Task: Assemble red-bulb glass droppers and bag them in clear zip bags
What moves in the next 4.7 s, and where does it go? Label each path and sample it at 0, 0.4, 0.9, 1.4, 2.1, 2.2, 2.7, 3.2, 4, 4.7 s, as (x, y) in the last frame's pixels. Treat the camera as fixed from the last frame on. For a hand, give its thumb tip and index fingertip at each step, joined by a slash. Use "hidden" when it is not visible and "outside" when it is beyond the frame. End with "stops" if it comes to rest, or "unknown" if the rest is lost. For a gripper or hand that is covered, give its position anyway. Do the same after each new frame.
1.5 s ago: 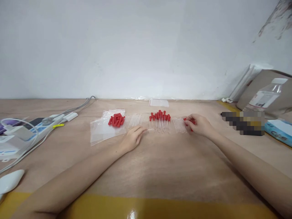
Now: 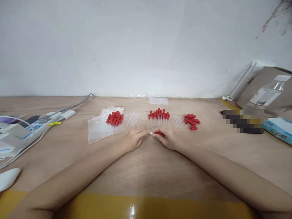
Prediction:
red rubber bulb: (157, 133) (157, 132) (145, 115) (147, 116) stops
clear glass dropper tube: (150, 133) (149, 133) (148, 128) (147, 124) stops
red rubber bulb: hidden hidden hidden (186, 120) (181, 116) (179, 113) (159, 131) (160, 133) (159, 137) (158, 104)
clear glass dropper tube: hidden hidden hidden hidden hidden (142, 114) (150, 131) (152, 134) (152, 137) (154, 115)
left hand: (145, 135)/(151, 133) (147, 135)/(153, 133) (143, 119)/(143, 118) (140, 118)/(137, 117) (144, 119)/(142, 119) (143, 117)/(141, 117) (144, 134)/(149, 131) (146, 136)/(153, 133) (148, 138)/(155, 136) (140, 128)/(139, 125)
right hand: (155, 135)/(153, 135) (153, 136)/(151, 135) (184, 123)/(189, 124) (189, 127)/(189, 128) (181, 119)/(182, 120) (177, 116)/(178, 116) (159, 133)/(156, 131) (159, 135)/(156, 135) (156, 140)/(154, 139) (154, 106)/(157, 106)

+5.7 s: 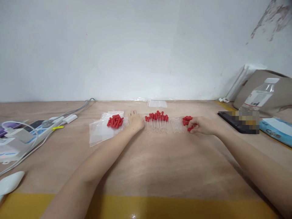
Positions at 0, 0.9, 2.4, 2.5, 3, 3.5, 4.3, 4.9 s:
red rubber bulb: (190, 128) (171, 133) hidden hidden hidden hidden (168, 137) (169, 135)
red rubber bulb: hidden (177, 116) (159, 136) (159, 137) (158, 138) (144, 115) (144, 118) (144, 118)
clear glass dropper tube: hidden (145, 131) (151, 136) (151, 138) (151, 138) (140, 120) hidden hidden
left hand: (143, 119)/(139, 119) (141, 134)/(145, 132) (147, 138)/(152, 136) (148, 139)/(153, 137) (149, 139)/(154, 138) (139, 121)/(140, 119) (141, 123)/(139, 122) (142, 120)/(140, 121)
right hand: (192, 132)/(190, 130) (175, 117)/(174, 117) (158, 138)/(157, 138) (158, 139)/(157, 139) (156, 140)/(155, 139) (165, 136)/(165, 130) (167, 139)/(168, 134) (168, 136)/(166, 135)

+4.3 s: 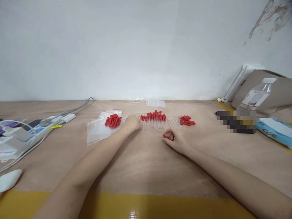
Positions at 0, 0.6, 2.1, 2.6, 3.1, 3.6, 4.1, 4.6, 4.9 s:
red rubber bulb: (166, 136) (167, 134) (158, 137) (157, 138) (158, 108) hidden hidden hidden hidden
clear glass dropper tube: hidden hidden (150, 137) (149, 138) (153, 119) hidden hidden hidden hidden
left hand: (139, 122)/(137, 122) (141, 120)/(138, 121) (143, 137)/(150, 136) (145, 138)/(151, 137) (135, 126)/(137, 122) (128, 125)/(128, 124) (124, 121)/(122, 122) (118, 119)/(115, 119) (117, 119)/(116, 121)
right hand: (164, 138)/(165, 134) (165, 136)/(163, 134) (155, 139)/(154, 139) (154, 140)/(153, 139) (153, 111)/(154, 110) (145, 113)/(148, 112) (167, 124)/(171, 127) (167, 126)/(170, 127) (169, 119)/(172, 124)

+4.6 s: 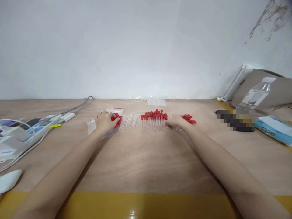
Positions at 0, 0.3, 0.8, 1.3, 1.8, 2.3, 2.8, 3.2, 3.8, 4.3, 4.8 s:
red rubber bulb: hidden (114, 118) (114, 119) (124, 119) (146, 133) (148, 137) (148, 139) (148, 138) (170, 115) (169, 117) (169, 117)
clear glass dropper tube: hidden (171, 116) (163, 122) (159, 126) (153, 133) (154, 137) (154, 139) (154, 138) (172, 122) hidden hidden
left hand: (119, 118)/(115, 118) (117, 118)/(116, 120) (118, 119)/(116, 120) (125, 115)/(126, 116) (149, 135)/(149, 135) (150, 138)/(151, 139) (151, 140)/(150, 141) (151, 140)/(152, 138) (121, 120)/(117, 118) (121, 120)/(117, 118) (117, 118)/(117, 116)
right hand: (168, 125)/(170, 126) (170, 118)/(173, 122) (163, 128)/(161, 123) (163, 128)/(159, 128) (158, 134)/(155, 134) (159, 136)/(155, 139) (156, 139)/(157, 141) (156, 138)/(157, 144) (170, 119)/(171, 121) (173, 124)/(174, 126) (171, 122)/(174, 126)

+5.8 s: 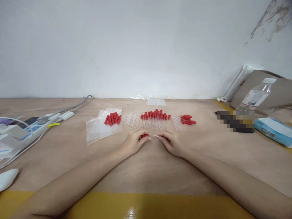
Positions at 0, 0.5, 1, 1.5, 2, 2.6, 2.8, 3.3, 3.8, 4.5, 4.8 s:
red rubber bulb: (145, 135) (148, 140) (147, 142) (148, 142) (171, 115) (168, 116) (168, 116) (168, 116) (168, 116) hidden hidden
clear glass dropper tube: (154, 136) (155, 139) (155, 142) (154, 142) (174, 122) hidden hidden hidden hidden hidden hidden
clear glass dropper tube: hidden hidden hidden hidden hidden hidden hidden hidden (160, 129) (155, 135) (156, 138)
left hand: (151, 138)/(149, 137) (151, 142)/(152, 142) (152, 144)/(152, 143) (153, 143)/(153, 143) (145, 139)/(146, 138) (143, 134)/(140, 135) (131, 123)/(127, 126) (120, 120)/(116, 122) (144, 139)/(145, 135) (149, 135)/(150, 136) (150, 139)/(152, 141)
right hand: (161, 138)/(157, 137) (160, 139)/(156, 139) (159, 142)/(160, 144) (156, 141)/(157, 147) (176, 118)/(175, 119) (173, 122)/(176, 124) (174, 122)/(176, 123) (172, 118)/(175, 121) (165, 131)/(161, 129) (161, 137)/(158, 137) (161, 139)/(157, 139)

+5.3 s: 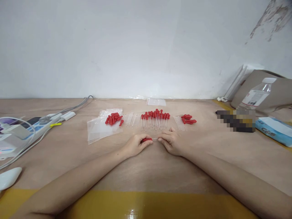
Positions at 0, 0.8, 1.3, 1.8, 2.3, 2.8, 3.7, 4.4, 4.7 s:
red rubber bulb: (147, 140) (149, 138) (171, 116) stops
clear glass dropper tube: (156, 139) (157, 139) (173, 123) hidden hidden hidden hidden hidden hidden
red rubber bulb: (121, 123) (121, 123) (121, 123) (121, 122) (121, 121) (142, 128) (147, 134) (148, 136) (150, 140)
clear glass dropper tube: hidden hidden hidden hidden hidden (160, 127) (156, 135) (156, 136) (156, 139)
left hand: (152, 142)/(152, 142) (150, 140)/(150, 133) (142, 135)/(141, 135) (128, 123)/(126, 122) (121, 122)/(121, 121) (143, 130)/(144, 128) (152, 138)/(145, 133) (152, 137)/(153, 137) (153, 142)/(155, 142)
right hand: (160, 139)/(158, 141) (158, 138)/(160, 143) (171, 119)/(173, 124) (175, 120)/(176, 122) (173, 117)/(176, 121) (165, 130)/(161, 128) (161, 138)/(158, 138) (160, 139)/(156, 138) (161, 139)/(155, 138)

